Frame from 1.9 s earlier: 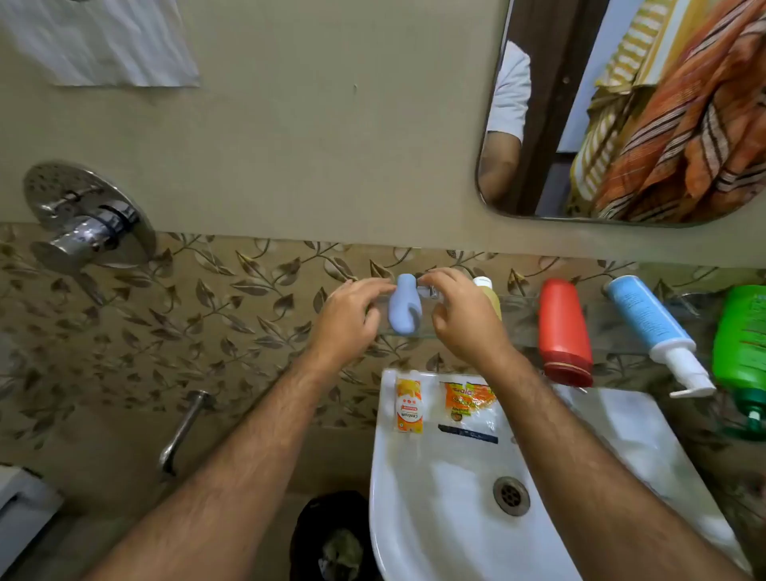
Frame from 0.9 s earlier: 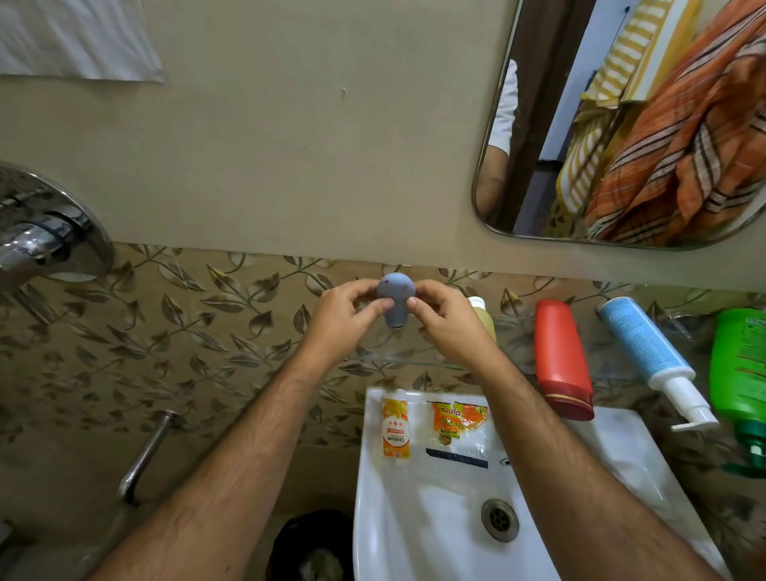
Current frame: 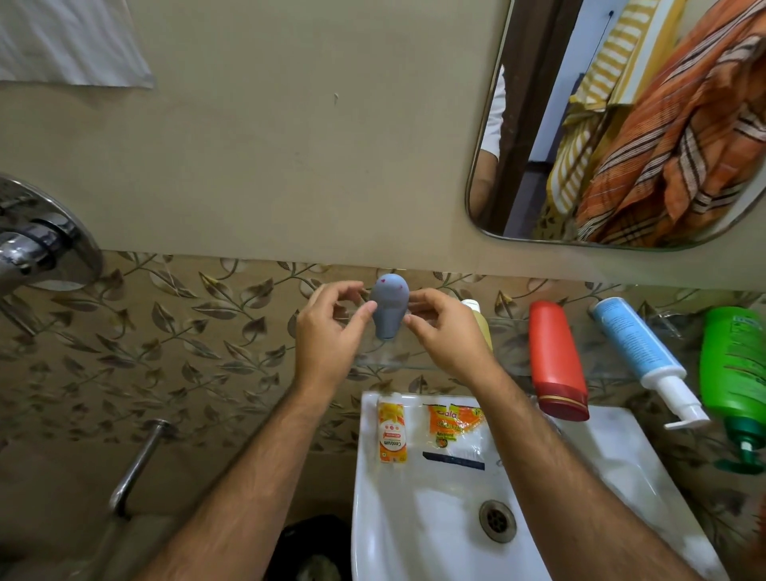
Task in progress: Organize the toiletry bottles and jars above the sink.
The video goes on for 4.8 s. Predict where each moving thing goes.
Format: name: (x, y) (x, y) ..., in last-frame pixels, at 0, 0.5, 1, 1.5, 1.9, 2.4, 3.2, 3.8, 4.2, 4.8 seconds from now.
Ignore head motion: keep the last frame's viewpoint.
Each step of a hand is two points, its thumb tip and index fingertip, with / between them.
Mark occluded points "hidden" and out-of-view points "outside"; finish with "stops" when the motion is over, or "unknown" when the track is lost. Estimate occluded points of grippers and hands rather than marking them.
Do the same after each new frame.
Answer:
small yellow squeeze bottle: (480, 326) (480, 326) (484, 337) (488, 318) (476, 308) stops
red shampoo bottle: (557, 359) (557, 359) (557, 359) (557, 359) (557, 359) (557, 359) (557, 359) (559, 354) (588, 300) (576, 293)
left hand: (371, 305)/(361, 286) (457, 354)/(468, 307) (474, 353)/(469, 313) (471, 325)/(469, 309) (461, 312)/(457, 298) (458, 326)/(447, 297) (506, 353)/(524, 332) (528, 369)/(542, 331) (569, 305)/(562, 279) (569, 298)/(556, 271)
right hand: (406, 313)/(402, 297) (505, 328)/(480, 305) (487, 361)/(475, 312) (498, 306)/(488, 305) (479, 308)/(480, 307) (483, 310)/(475, 303) (585, 346)/(564, 327) (580, 379)/(565, 333) (599, 305)/(589, 290) (588, 305)/(582, 283)

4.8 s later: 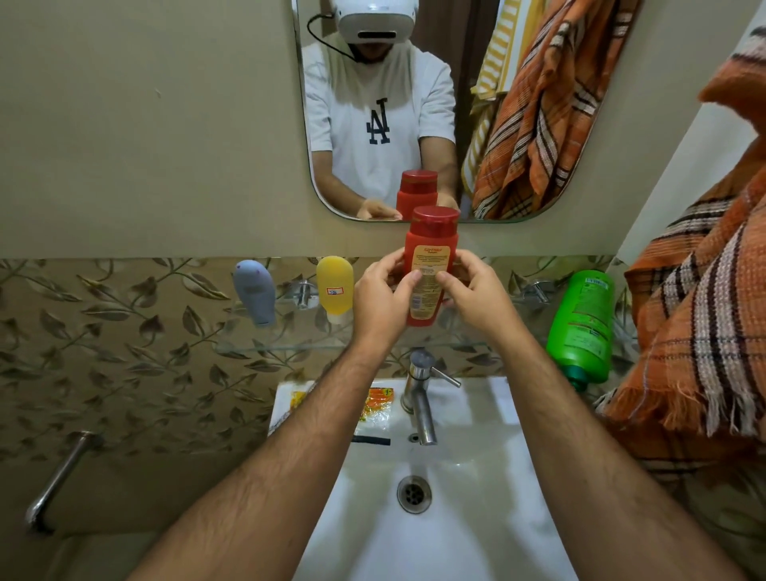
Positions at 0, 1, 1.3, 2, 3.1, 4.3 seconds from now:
light blue bottle with white pump: (501, 313) (501, 313) (501, 313) (501, 313) (518, 276) (509, 269)
left hand: (417, 270)/(409, 246) (413, 305)/(393, 267) (415, 302)/(400, 270) (486, 344)/(495, 295) (505, 292)/(499, 256) (499, 315)/(492, 278)
right hand: (439, 275)/(434, 256) (437, 292)/(430, 269) (447, 292)/(447, 266) (537, 322)/(514, 292) (527, 261)/(522, 258) (543, 289)/(533, 269)

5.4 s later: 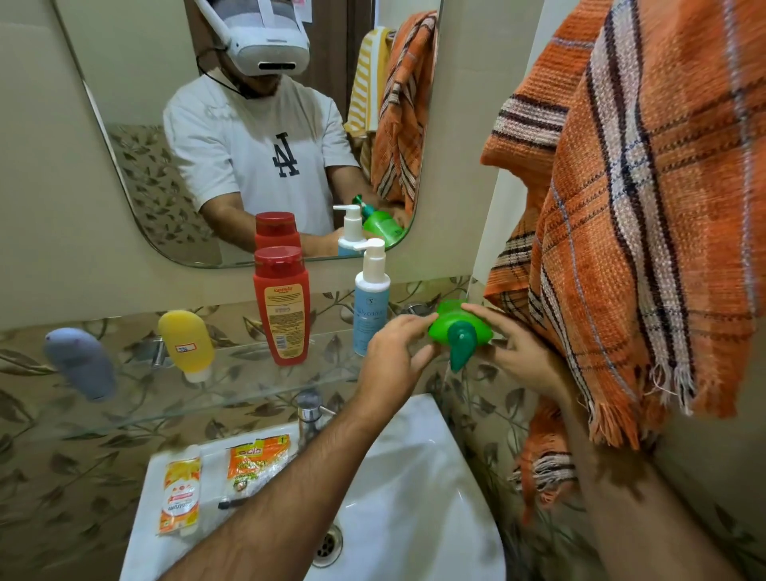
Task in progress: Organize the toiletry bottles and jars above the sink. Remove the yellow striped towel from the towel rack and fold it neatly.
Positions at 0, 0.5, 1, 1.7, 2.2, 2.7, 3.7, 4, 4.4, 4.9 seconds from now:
green pump bottle: (460, 332) (457, 286) (453, 277) (454, 275) (443, 286) stops
left hand: (432, 345)/(435, 312) (439, 312)/(429, 278) (434, 321)/(420, 271) (441, 328)/(416, 278) (450, 353)/(431, 316) (409, 426)/(392, 361) unknown
right hand: (466, 351)/(462, 306) (460, 283)/(453, 274) (462, 292)/(460, 269) (459, 302)/(455, 281) (459, 331)/(455, 309) (415, 424)/(449, 362) unknown

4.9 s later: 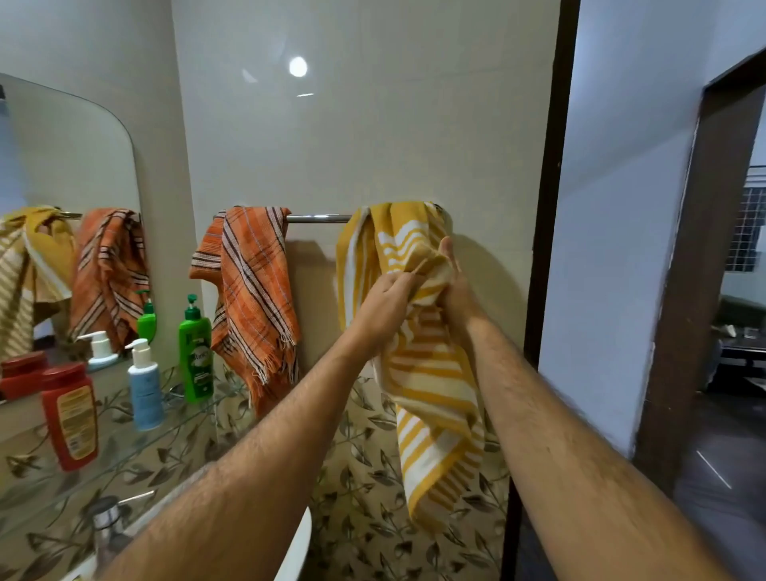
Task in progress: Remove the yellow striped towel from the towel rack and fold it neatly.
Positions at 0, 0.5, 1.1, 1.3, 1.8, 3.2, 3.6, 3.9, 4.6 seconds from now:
yellow and white striped towel: (409, 335) (392, 375) (382, 426) (395, 444) (362, 467) (397, 438) (381, 433) (386, 461) (335, 504)
left hand: (417, 271)/(423, 294) (444, 302)/(448, 320) (390, 279)/(407, 295) (370, 281)/(388, 303) (387, 300)/(381, 313) (389, 294)/(390, 309) (345, 260)/(353, 271) (346, 293)/(328, 314) (265, 306)/(248, 305)
right hand: (436, 231)/(418, 255) (424, 292)/(417, 297) (392, 280)/(390, 266) (418, 293)/(410, 279) (404, 284)/(387, 323) (374, 325)/(375, 331) (369, 360)/(375, 370) (339, 329)/(341, 337) (331, 425)/(330, 425)

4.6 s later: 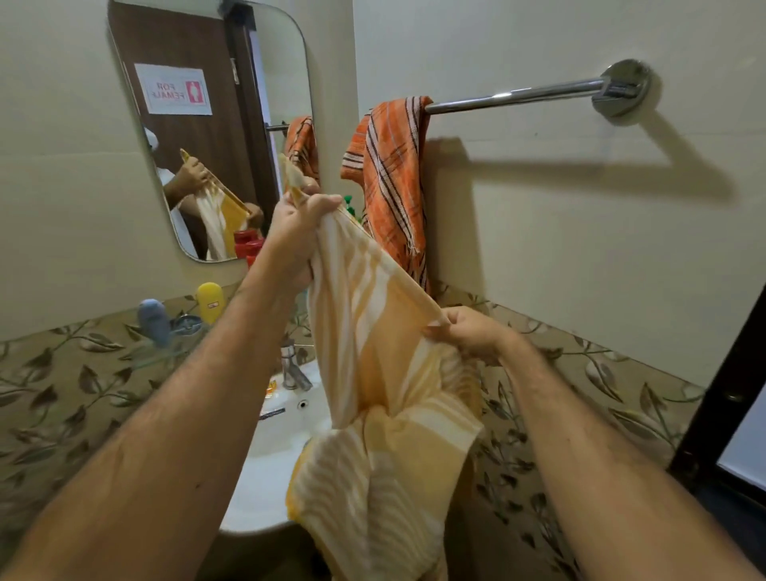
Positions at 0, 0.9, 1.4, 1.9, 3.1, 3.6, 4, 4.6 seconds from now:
yellow and white striped towel: (383, 401) (368, 378) (369, 376) (375, 386) (324, 408) (363, 427) (384, 477) (367, 529)
left hand: (342, 197)/(325, 194) (328, 222)/(335, 238) (268, 222)/(274, 251) (328, 258)/(329, 259) (195, 237)/(177, 244) (315, 300)/(313, 285) (303, 343)/(302, 355) (323, 428)/(315, 447)
right hand: (415, 334)/(418, 335) (328, 259)/(321, 256) (352, 244)/(347, 238) (320, 253)/(322, 246) (346, 303)/(347, 305) (311, 293)/(306, 297) (362, 355)/(368, 362) (330, 436)/(333, 437)

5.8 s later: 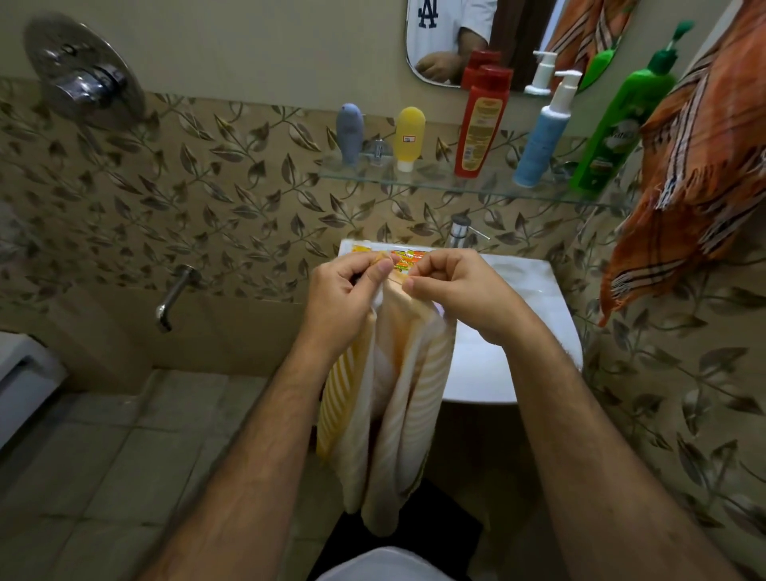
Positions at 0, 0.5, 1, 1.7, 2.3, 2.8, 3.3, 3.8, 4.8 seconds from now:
yellow and white striped towel: (385, 395) (399, 382) (404, 367) (420, 378) (431, 382) (419, 384) (429, 384) (437, 385) (428, 393)
left hand: (386, 259)/(395, 255) (376, 257)/(385, 243) (356, 237)/(365, 237) (406, 246)/(415, 241) (427, 255)/(441, 237) (395, 244)/(406, 239) (393, 251)/(396, 236) (393, 244)/(400, 239) (411, 251)/(423, 258)
right hand: (403, 283)/(411, 289) (424, 272)/(430, 279) (421, 281)/(431, 286) (420, 266)/(432, 276) (426, 256)/(433, 271) (475, 278)/(470, 282) (457, 263)/(455, 274) (471, 276)/(473, 288) (440, 283)/(444, 280)

